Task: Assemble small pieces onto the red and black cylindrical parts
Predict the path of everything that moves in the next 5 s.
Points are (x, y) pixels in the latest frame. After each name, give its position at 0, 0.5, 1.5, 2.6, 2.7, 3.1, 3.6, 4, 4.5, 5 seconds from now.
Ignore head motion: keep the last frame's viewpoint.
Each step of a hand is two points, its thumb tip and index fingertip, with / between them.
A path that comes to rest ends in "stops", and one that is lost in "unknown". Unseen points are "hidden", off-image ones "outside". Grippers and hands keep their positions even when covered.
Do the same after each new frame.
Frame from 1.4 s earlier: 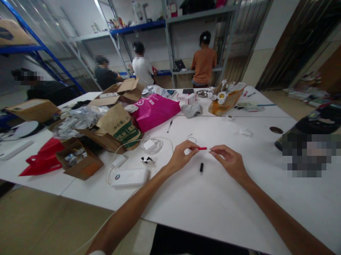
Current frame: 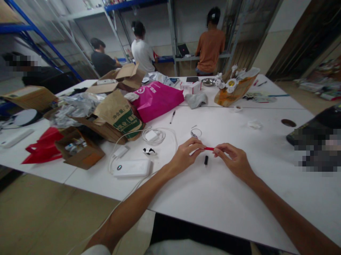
red cylindrical part: (209, 149) (210, 151) (210, 149) (220, 143) (219, 142) (193, 135) (196, 136) stops
black cylindrical part: (206, 161) (206, 161) (206, 161) (206, 161) (206, 161) (203, 159) (203, 162) (204, 147) (198, 138) (205, 140)
small silver metal piece: (215, 149) (216, 151) (216, 149) (225, 141) (223, 140) hidden hidden hidden hidden hidden
small silver metal piece: hidden hidden hidden hidden hidden (238, 158) (238, 158) (238, 158) (235, 155) (229, 147)
left hand: (205, 151)/(207, 149) (205, 152)/(207, 149) (205, 151)/(206, 147) (206, 152)/(202, 152) (208, 156)/(201, 156) (209, 165)/(199, 163) (205, 166)/(199, 166) (204, 150)/(201, 155) (199, 139)/(198, 143) (204, 144)/(203, 144)
right hand: (215, 151)/(215, 152) (216, 148)/(216, 159) (216, 151)/(217, 155) (225, 145)/(225, 143) (223, 141)/(223, 141) (193, 130)/(192, 128) (195, 129)/(197, 128) (239, 151)/(241, 148) (235, 155)/(237, 156) (230, 149)/(230, 145)

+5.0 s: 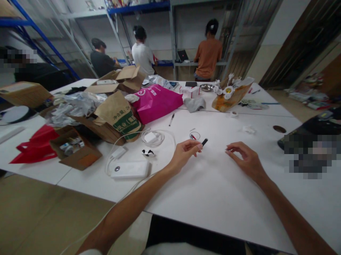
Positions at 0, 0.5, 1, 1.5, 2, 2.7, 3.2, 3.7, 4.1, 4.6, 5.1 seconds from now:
black cylindrical part: (204, 142) (208, 146) (209, 150) (211, 155) stops
small silver metal piece: (226, 150) (228, 149) (223, 152) (217, 155) stops
left hand: (203, 146)/(202, 147) (205, 148)/(204, 148) (208, 152)/(204, 151) (209, 157)/(208, 154) stops
right hand: (227, 152)/(227, 149) (228, 152)/(229, 148) (224, 155)/(224, 151) (218, 159)/(218, 155) (218, 160)/(217, 156) (217, 160)/(216, 157) (217, 161)/(217, 157) (217, 160)/(217, 157) (218, 159)/(217, 160) stops

